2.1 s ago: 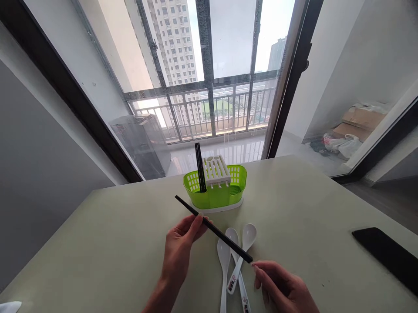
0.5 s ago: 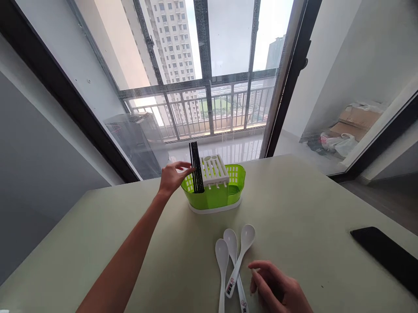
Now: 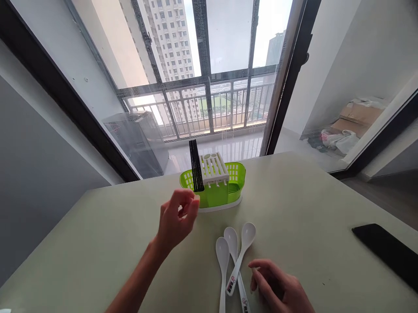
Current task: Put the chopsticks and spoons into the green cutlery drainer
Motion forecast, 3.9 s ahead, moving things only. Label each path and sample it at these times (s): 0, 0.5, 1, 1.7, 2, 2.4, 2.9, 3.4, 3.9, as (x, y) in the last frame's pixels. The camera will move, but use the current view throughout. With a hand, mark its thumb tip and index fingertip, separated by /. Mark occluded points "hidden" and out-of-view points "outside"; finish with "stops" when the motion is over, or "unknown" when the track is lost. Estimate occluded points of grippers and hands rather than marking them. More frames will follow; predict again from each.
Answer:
white plastic spoon: (223, 267) (223, 268) (211, 271) (176, 177) (190, 183) (197, 188) stops
left hand: (198, 198)/(195, 199) (224, 242)/(220, 242) (210, 242)/(211, 243) (161, 178)/(162, 171) (186, 190)/(190, 181) (190, 195)/(198, 186) (202, 207)/(202, 194) (247, 230)/(252, 220) (249, 226)/(255, 223)

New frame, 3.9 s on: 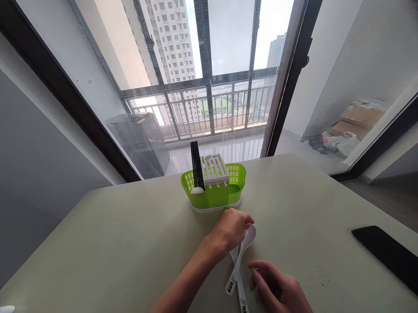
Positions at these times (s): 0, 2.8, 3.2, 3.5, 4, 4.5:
white plastic spoon: (242, 252) (186, 188) stops
white plastic spoon: (238, 276) (238, 276) (238, 276) (238, 276) (238, 267) (240, 264)
left hand: (249, 227)/(255, 224) (184, 189)/(187, 188) (181, 194)/(189, 185) (214, 221)/(221, 216) (230, 232)/(234, 234) (222, 228)/(230, 232)

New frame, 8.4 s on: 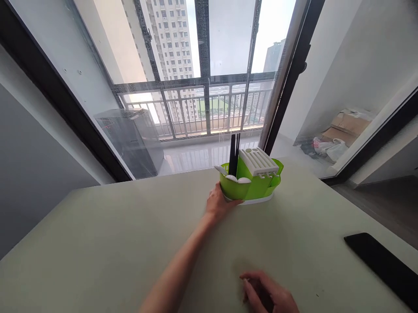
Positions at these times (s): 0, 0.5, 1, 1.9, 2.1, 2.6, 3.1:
pair of black chopsticks: (232, 156) (246, 152) stops
white plastic spoon: (231, 178) (249, 173) (245, 177) stops
white plastic spoon: (221, 170) (237, 165) (234, 169) stops
white plastic spoon: (244, 180) (261, 175) (258, 179) stops
green cutlery drainer: (251, 181) (263, 177) (261, 180) stops
left hand: (241, 201)/(224, 183) (256, 198)/(238, 178) (230, 216)/(222, 195) (167, 252)/(177, 233) (166, 254)/(176, 234) stops

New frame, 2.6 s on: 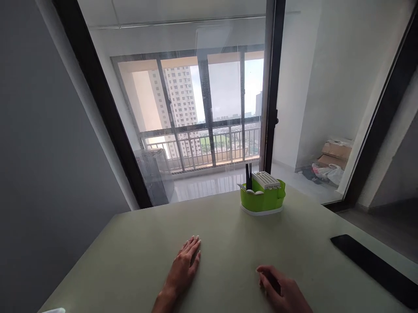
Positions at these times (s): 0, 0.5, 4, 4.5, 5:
left hand: (199, 254)/(204, 241) (199, 254)/(204, 241) (183, 242)/(187, 241) (183, 243)/(187, 243) (184, 246)/(188, 247)
right hand: (259, 274)/(257, 277) (261, 274)/(256, 276) (277, 223)/(280, 219) unknown

